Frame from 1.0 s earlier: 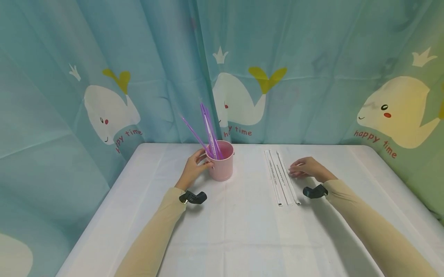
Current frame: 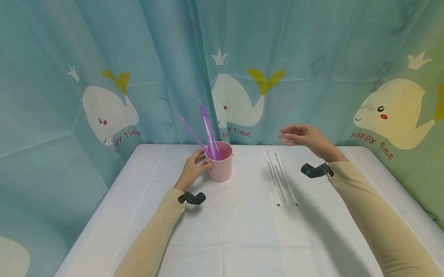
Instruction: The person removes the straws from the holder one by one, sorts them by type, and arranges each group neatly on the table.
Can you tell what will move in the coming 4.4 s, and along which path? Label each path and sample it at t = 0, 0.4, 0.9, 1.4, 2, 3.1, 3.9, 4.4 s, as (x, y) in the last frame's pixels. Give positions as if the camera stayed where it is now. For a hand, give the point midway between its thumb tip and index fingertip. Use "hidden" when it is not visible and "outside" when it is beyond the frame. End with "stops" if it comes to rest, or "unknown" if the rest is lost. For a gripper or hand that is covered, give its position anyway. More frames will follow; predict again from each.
purple straw: (198, 141) (198, 141) (198, 141) (198, 141) (199, 143) (202, 143) (213, 120) (224, 112)
right hand: (282, 135) (260, 131) (230, 137) (213, 145) (206, 150) (206, 152) (214, 131) (222, 118)

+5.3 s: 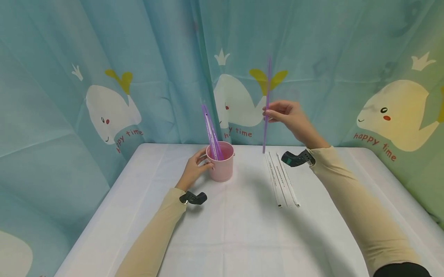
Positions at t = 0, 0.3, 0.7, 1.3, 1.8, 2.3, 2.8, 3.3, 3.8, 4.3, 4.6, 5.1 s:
purple straw: (267, 105) (290, 116) (313, 134) (330, 159) (334, 168) (329, 174) (327, 176) stops
right hand: (264, 112) (287, 120) (311, 136) (328, 157) (333, 166) (328, 172) (327, 175) (327, 176) (329, 174) (327, 155) (309, 141) (265, 133)

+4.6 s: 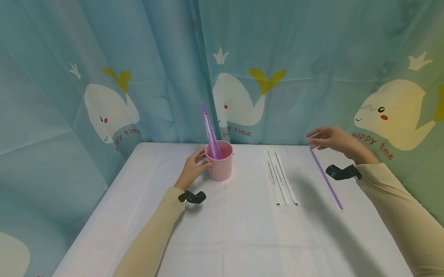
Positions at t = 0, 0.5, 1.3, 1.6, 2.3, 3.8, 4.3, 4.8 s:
purple straw: hidden hidden hidden hidden (213, 135) (225, 122) (230, 113) (240, 100)
right hand: (308, 140) (264, 132) (223, 135) (220, 139) (215, 143) (223, 127) (228, 117) (236, 106)

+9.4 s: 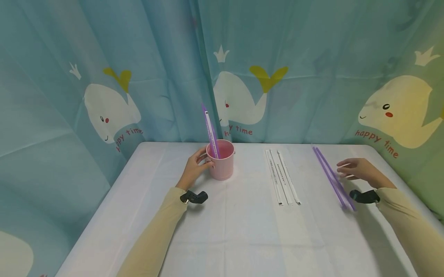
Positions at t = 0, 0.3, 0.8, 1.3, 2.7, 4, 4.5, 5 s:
purple bendy straw: hidden hidden hidden hidden hidden (215, 133) (222, 130) (227, 125)
right hand: (338, 169) (333, 161) (305, 151) (271, 143) (217, 133) (217, 140) (221, 133) (226, 127)

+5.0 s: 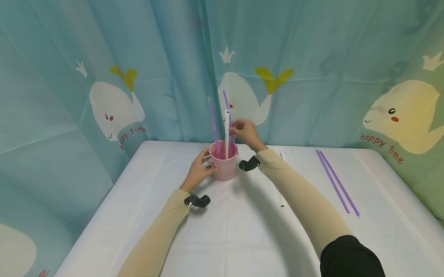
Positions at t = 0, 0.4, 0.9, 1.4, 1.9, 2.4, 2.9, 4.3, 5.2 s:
purple bendy straw: (231, 125) (233, 119) (237, 112) (245, 107) (263, 112) (293, 123) (321, 142) (359, 168) (351, 177)
right hand: (230, 128) (231, 122) (235, 116) (243, 108) (261, 114) (290, 127) (319, 142) (356, 164) (349, 173)

